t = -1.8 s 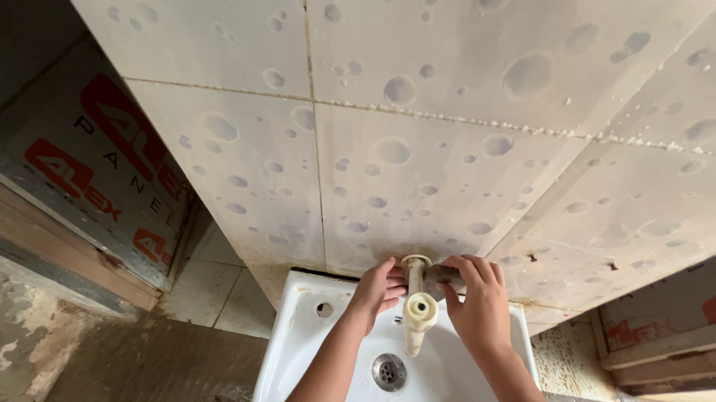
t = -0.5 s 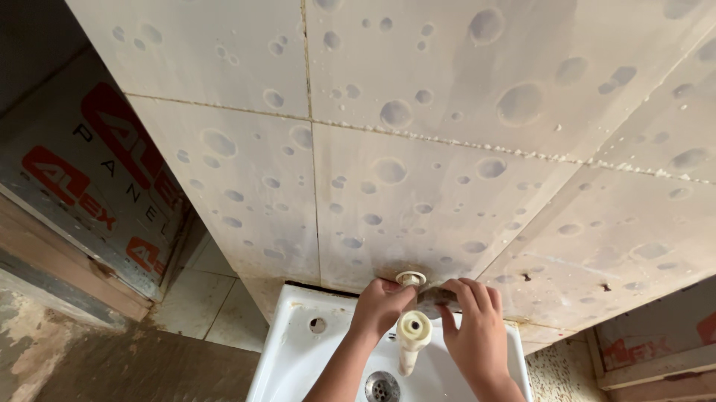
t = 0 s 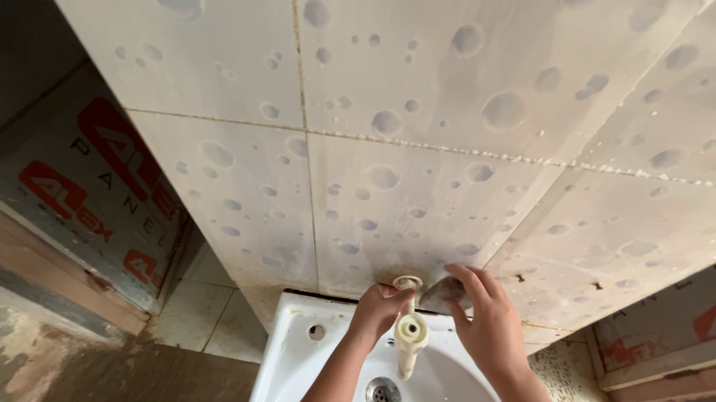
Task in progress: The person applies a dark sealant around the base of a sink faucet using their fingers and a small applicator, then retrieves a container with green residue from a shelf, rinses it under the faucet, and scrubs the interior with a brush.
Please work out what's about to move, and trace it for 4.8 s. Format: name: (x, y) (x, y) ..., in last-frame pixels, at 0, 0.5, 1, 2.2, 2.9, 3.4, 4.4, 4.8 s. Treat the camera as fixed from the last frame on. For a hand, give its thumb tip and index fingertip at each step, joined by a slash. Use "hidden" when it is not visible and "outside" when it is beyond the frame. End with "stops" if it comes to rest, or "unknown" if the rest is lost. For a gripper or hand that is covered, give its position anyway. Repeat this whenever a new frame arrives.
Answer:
gray-brown scrub pad: (443, 294) (437, 300) (438, 304) (447, 306) (444, 294) (448, 306) (439, 288) (429, 299)
left hand: (413, 289)/(412, 294) (415, 290)/(410, 299) (415, 293)/(406, 304) (413, 289)/(404, 314) (407, 289)/(403, 314) (408, 284)/(403, 309) stops
right hand: (450, 306)/(453, 270) (443, 307)/(446, 280) (442, 313)/(443, 287) (456, 311)/(461, 286) (454, 303)/(465, 277) (458, 311)/(467, 285) (448, 297)/(456, 269) (437, 307)/(440, 279)

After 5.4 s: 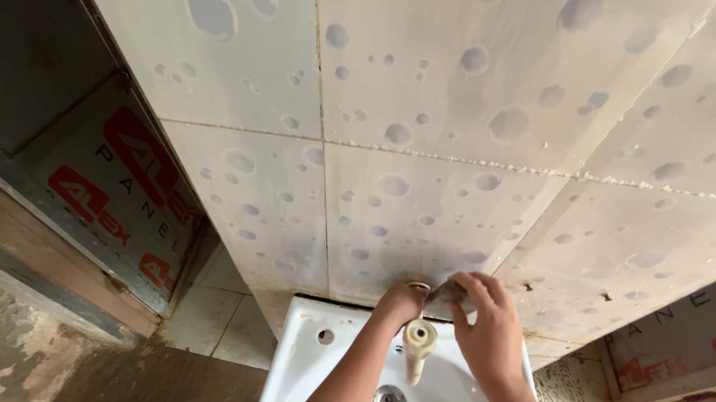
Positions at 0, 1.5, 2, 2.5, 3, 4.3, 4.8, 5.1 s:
gray-brown scrub pad: (444, 296) (445, 256) (454, 272) (456, 283) (451, 308) (382, 303) (381, 303) (382, 314)
left hand: (425, 301)/(422, 304) (417, 274)/(414, 283) (417, 270)/(413, 278) (361, 283)/(393, 295) (365, 263)/(407, 293) (352, 300)/(347, 298) (351, 286)/(346, 293) (351, 294)/(348, 302)
right hand: (453, 305)/(459, 277) (454, 265)/(464, 237) (464, 275)/(474, 245) (464, 286)/(491, 262) (461, 314)/(488, 292) (409, 323)/(432, 310) (425, 313)/(414, 306) (424, 321)/(421, 313)

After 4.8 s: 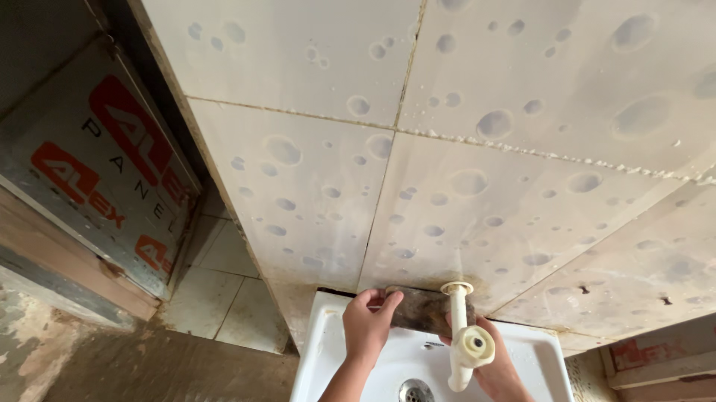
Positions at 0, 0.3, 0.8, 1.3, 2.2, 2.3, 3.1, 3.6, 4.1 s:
left hand: (399, 293)/(390, 299) (396, 301)/(390, 308) (397, 302)/(391, 310) (398, 302)/(394, 307) (410, 303)/(407, 307) (408, 304)/(406, 310) (404, 308)/(399, 313) (404, 303)/(400, 304) (401, 304)/(398, 303)
right hand: (469, 321)/(455, 313) (463, 327)/(457, 319) (453, 324)/(454, 322) (465, 325)/(461, 321) (464, 315)/(456, 319) (463, 317)/(455, 323) (457, 314)/(457, 319) (463, 311)/(455, 321) (458, 316)/(451, 325)

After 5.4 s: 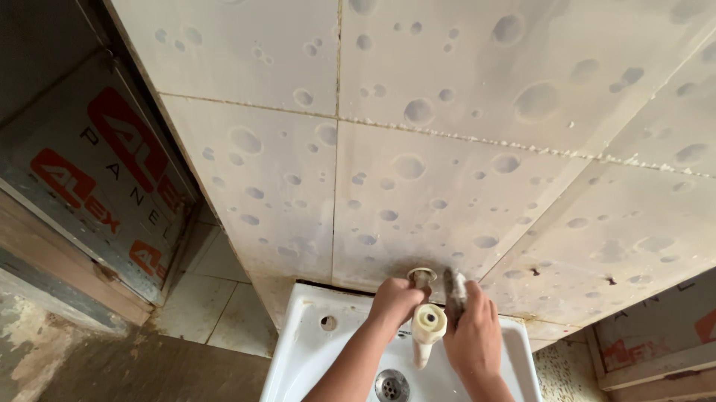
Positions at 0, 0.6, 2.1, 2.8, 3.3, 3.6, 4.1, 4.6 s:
gray-brown scrub pad: (453, 293) (439, 293) (446, 276) (428, 283) (429, 285) (454, 290) (438, 282) (432, 283)
left hand: (425, 294)/(425, 302) (416, 292)/(420, 297) (413, 278)/(412, 288) (396, 258)/(410, 282) (398, 264)/(404, 282) (400, 266)/(406, 285) (398, 258)/(409, 271) (398, 261)/(407, 276)
right hand: (448, 307)/(471, 283) (438, 310)/(453, 282) (448, 291)/(457, 263) (442, 308)/(446, 283) (435, 307)/(442, 280) (454, 303)/(470, 289) (442, 301)/(453, 279) (441, 301)/(448, 278)

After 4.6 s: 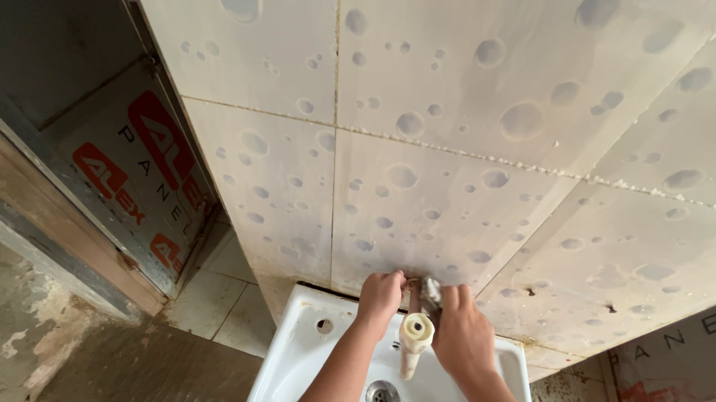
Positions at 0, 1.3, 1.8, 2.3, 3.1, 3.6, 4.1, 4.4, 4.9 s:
gray-brown scrub pad: (431, 297) (441, 284) (436, 285) (446, 283) (376, 298) (387, 297) (388, 290) (400, 287) (418, 281)
left hand: (399, 274)/(407, 290) (399, 279)/(408, 288) (398, 280)/(403, 295) (408, 288)/(409, 300) (386, 307)/(363, 296) (395, 313)/(372, 304) (396, 304)/(375, 293) (407, 299)/(386, 286) (420, 297)/(400, 285)
right hand: (439, 315)/(447, 293) (448, 307)/(461, 279) (442, 308)/(453, 274) (437, 291)/(457, 272) (393, 308)/(418, 298) (405, 310)/(421, 317) (419, 301)/(426, 301) (422, 298)/(432, 302) (426, 297)/(433, 300)

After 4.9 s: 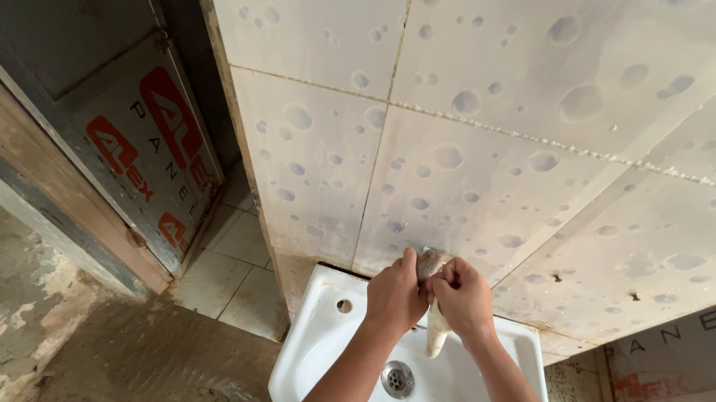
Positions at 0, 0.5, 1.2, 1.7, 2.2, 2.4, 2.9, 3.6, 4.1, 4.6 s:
gray-brown scrub pad: (430, 266) (401, 271) (386, 284) (420, 272) (406, 264) (472, 231) (538, 306) (452, 314) (399, 303) (448, 307)
left hand: (432, 282)/(412, 270) (405, 284)/(389, 264) (379, 299)/(375, 278) (414, 288)/(408, 265) (409, 278)/(395, 256) (475, 244)/(453, 225) (466, 297)/(463, 277) (388, 262)/(386, 262) (343, 308)/(351, 279) (333, 307)/(336, 273)
right hand: (439, 282)/(446, 285) (429, 289)/(439, 293) (421, 307)/(425, 312) (428, 302)/(432, 308) (441, 287)/(447, 293) (434, 283)/(470, 256) (499, 307)/(582, 310) (465, 343)/(462, 296) (407, 327)/(405, 289) (428, 326)/(424, 289)

